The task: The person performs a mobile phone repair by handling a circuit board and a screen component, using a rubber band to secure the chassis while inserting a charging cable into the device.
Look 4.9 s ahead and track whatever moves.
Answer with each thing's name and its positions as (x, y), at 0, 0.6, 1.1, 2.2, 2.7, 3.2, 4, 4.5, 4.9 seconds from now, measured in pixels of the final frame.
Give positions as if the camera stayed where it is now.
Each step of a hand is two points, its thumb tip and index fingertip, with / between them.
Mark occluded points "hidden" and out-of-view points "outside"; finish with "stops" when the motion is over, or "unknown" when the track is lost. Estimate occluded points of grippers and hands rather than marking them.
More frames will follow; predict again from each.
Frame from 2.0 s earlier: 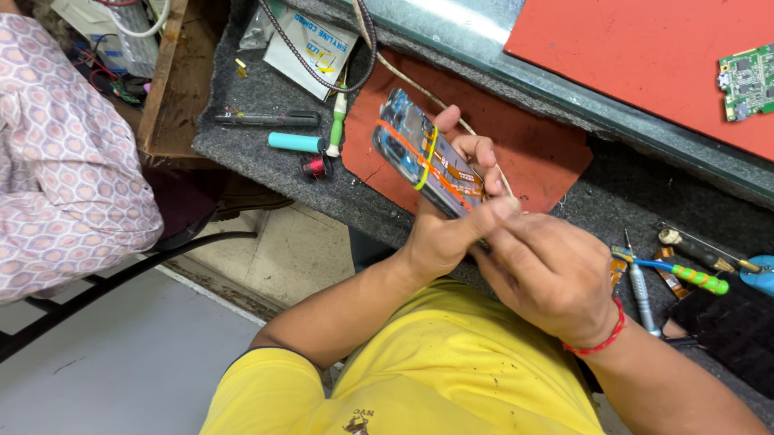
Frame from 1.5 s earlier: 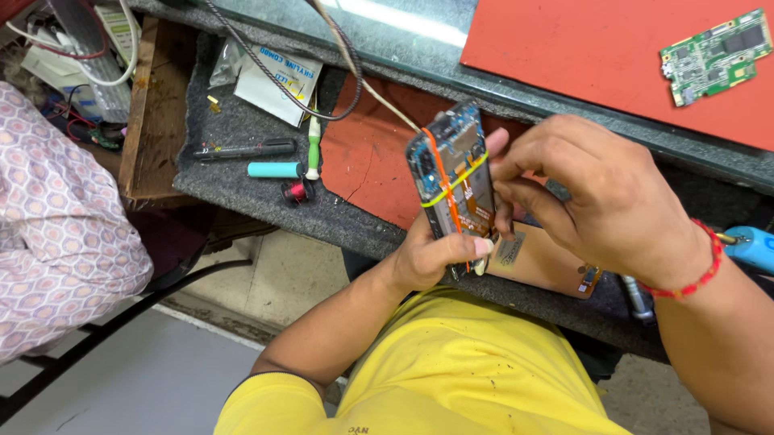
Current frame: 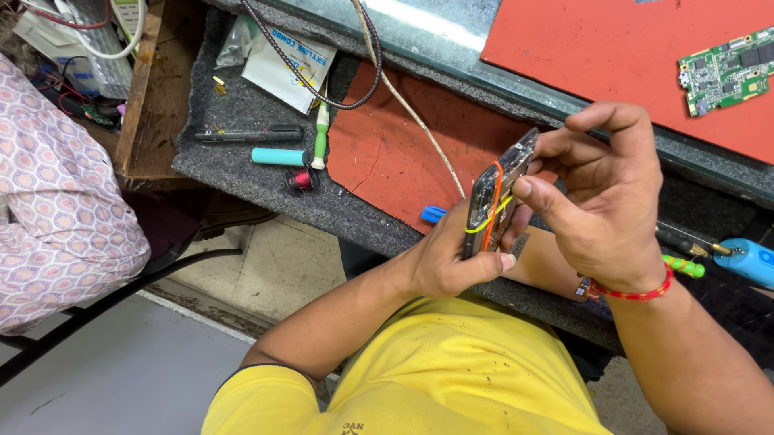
phone with rubber bands: (496, 199) (454, 155) (482, 133) (467, 140) (467, 144) (468, 149) (483, 137) (527, 122) (544, 124)
beige charging cable: (417, 118) (374, 91) (372, 98) (369, 100) (370, 101) (373, 99) (383, 126) (424, 122) (426, 158)
left hand: (505, 264)/(526, 203) (448, 181)/(422, 116) (462, 171)/(458, 127) (438, 129)/(439, 112) (436, 134)/(436, 114) (438, 136)/(434, 122) (421, 165)/(384, 115) outside outside
right hand: (525, 182)/(576, 118) (478, 225)/(479, 181) (500, 209)/(497, 170) (497, 224)/(494, 181) (502, 216)/(504, 173) (501, 218)/(502, 177) (505, 210)/(499, 185) (551, 204)/(538, 174) (559, 210)/(552, 176)

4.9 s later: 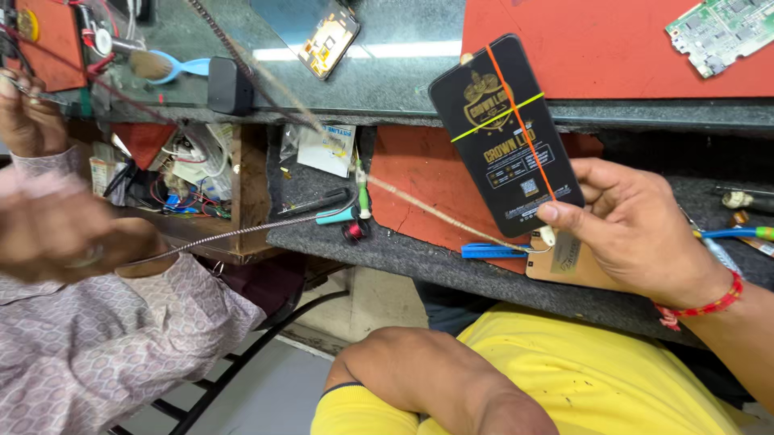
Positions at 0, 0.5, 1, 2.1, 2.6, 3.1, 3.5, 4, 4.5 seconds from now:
phone with rubber bands: (505, 135) (558, 94) (590, 99) (540, 100) (530, 102) (475, 153) (461, 175) (449, 245) (453, 243)
beige charging cable: (405, 197) (419, 181) (333, 153) (334, 151) (337, 153) (339, 157) (338, 163) (344, 152) (346, 156)
left hand: (115, 85)/(63, 63) (242, 117)/(201, 102) (548, 161)/(522, 139) (503, 194)/(502, 159) (503, 195)/(493, 154) (448, 164)/(461, 147) (487, 194)/(452, 137) (453, 248)/(426, 210) (423, 256)/(407, 239)
right hand: (544, 212)/(533, 179) (562, 184)/(565, 155) (565, 194)/(577, 160) (544, 186)/(531, 156) (538, 188)/(526, 158) (511, 217)/(496, 194) (502, 218)/(496, 188) (525, 211)/(503, 206) (521, 211)/(502, 211)

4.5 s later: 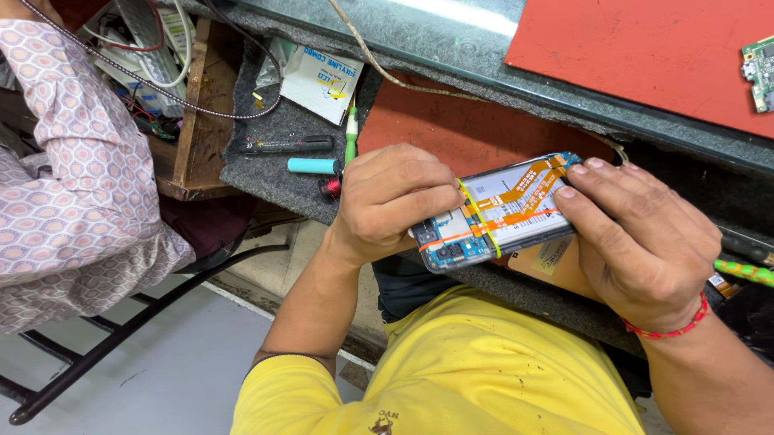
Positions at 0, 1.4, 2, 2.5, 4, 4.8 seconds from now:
phone with rubber bands: (498, 210) (498, 171) (505, 180) (502, 181) (633, 77) (629, 82)
beige charging cable: (405, 86) (447, 112) (430, 88) (426, 88) (405, 82) (395, 79)
left hand: (460, 218)/(455, 194) (461, 169)/(462, 158) (474, 178)/(460, 161) (475, 180)/(458, 163) (615, 44)/(608, 14) (563, 81)/(567, 12)
right hand: (577, 192)/(563, 187) (564, 183)/(558, 169) (577, 178)/(560, 172) (578, 176)/(557, 171) (606, 170)/(614, 136) (600, 186)/(615, 142)

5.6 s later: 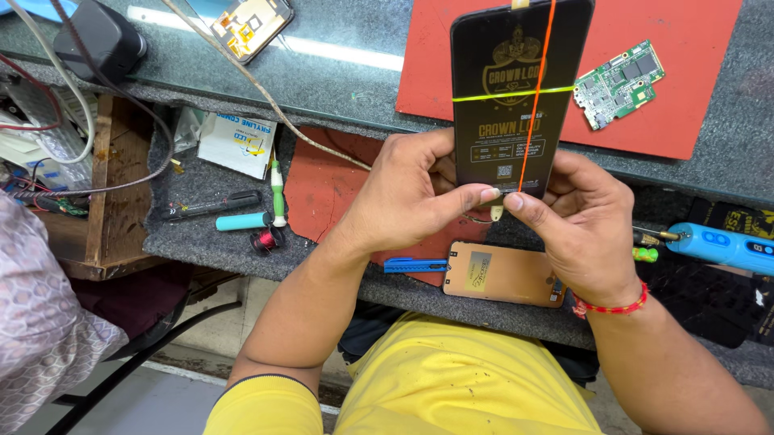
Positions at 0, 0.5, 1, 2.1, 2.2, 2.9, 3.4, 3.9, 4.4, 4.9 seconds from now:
phone with rubber bands: (514, 106) (506, 99) (523, 114) (494, 250) (481, 256) (494, 285) (497, 293) (500, 304) (503, 298) (508, 307)
beige charging cable: (302, 137) (293, 140) (290, 129) (352, 100) (369, 102) (380, 118) (363, 124) (366, 127) (374, 124) (375, 148)
left hand: (488, 191)/(491, 167) (491, 199)/(497, 161) (505, 212)/(512, 175) (481, 308)/(495, 289) (473, 306)/(490, 305) (470, 331)/(476, 328) (471, 340)/(477, 336) (462, 356)/(473, 345) (466, 350)/(481, 337) (471, 357)/(484, 344)
right hand: (513, 200)/(520, 152) (516, 211)/(520, 157) (535, 212)/(537, 164) (564, 237)/(570, 208) (563, 240)/(566, 216) (537, 270)/(544, 249) (536, 269)/(543, 255) (539, 283)/(551, 273) (569, 259)/(576, 217) (566, 266)/(584, 220)

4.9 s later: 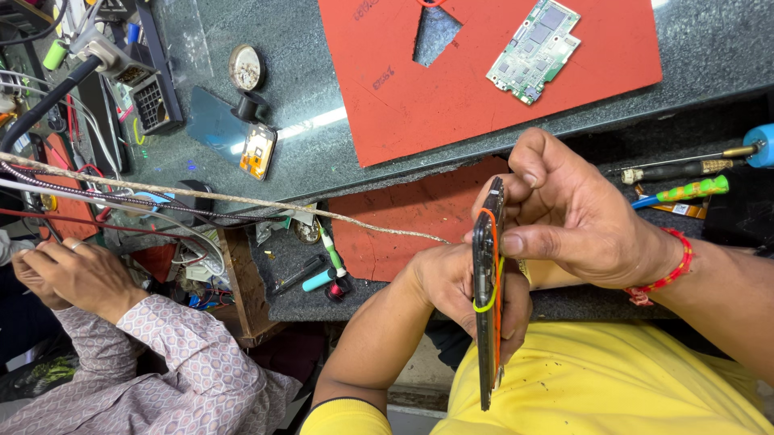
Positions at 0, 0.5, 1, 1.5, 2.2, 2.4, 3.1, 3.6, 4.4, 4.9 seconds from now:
phone with rubber bands: (489, 292) (506, 282) (516, 245) (459, 131) (367, 132) (357, 146) (390, 128) (392, 121) (399, 119) (396, 125)
beige charging cable: (314, 211) (313, 208) (315, 186) (294, 209) (281, 230) (276, 242) (294, 228) (292, 222) (290, 216) (287, 213)
left hand: (478, 346)/(498, 330) (480, 347)/(509, 326) (496, 320)/(514, 291) (475, 204)/(469, 178) (404, 201)/(390, 181) (401, 219)/(388, 192) (412, 227)/(403, 190) (422, 214)/(409, 186) (428, 215)/(423, 176) (429, 218)/(424, 171)
right hand: (515, 241)/(530, 185) (525, 224)/(521, 172) (540, 178)/(485, 112) (511, 165)/(509, 96) (468, 234)/(476, 220) (448, 219)/(456, 170) (451, 207)/(446, 176) (450, 198)/(447, 169) (455, 195)/(453, 167) (457, 198)/(453, 165)

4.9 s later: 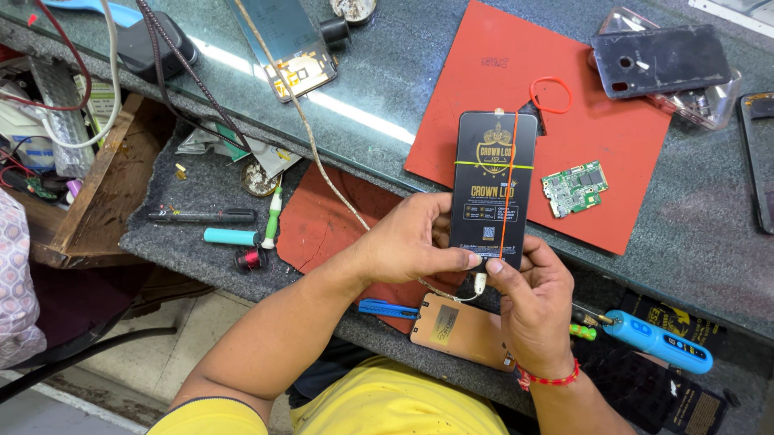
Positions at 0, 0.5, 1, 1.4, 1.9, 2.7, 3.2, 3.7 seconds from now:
beige charging cable: (321, 167) (317, 164) (321, 161) (325, 163) (335, 167) (334, 168) (348, 167) (396, 176)
left hand: (473, 262)/(484, 229) (476, 263)/(491, 228) (471, 264)/(474, 239) (472, 260)/(479, 230) (474, 256)/(478, 229) (475, 258)/(481, 227) (488, 256)/(491, 224) (485, 251)/(487, 223)

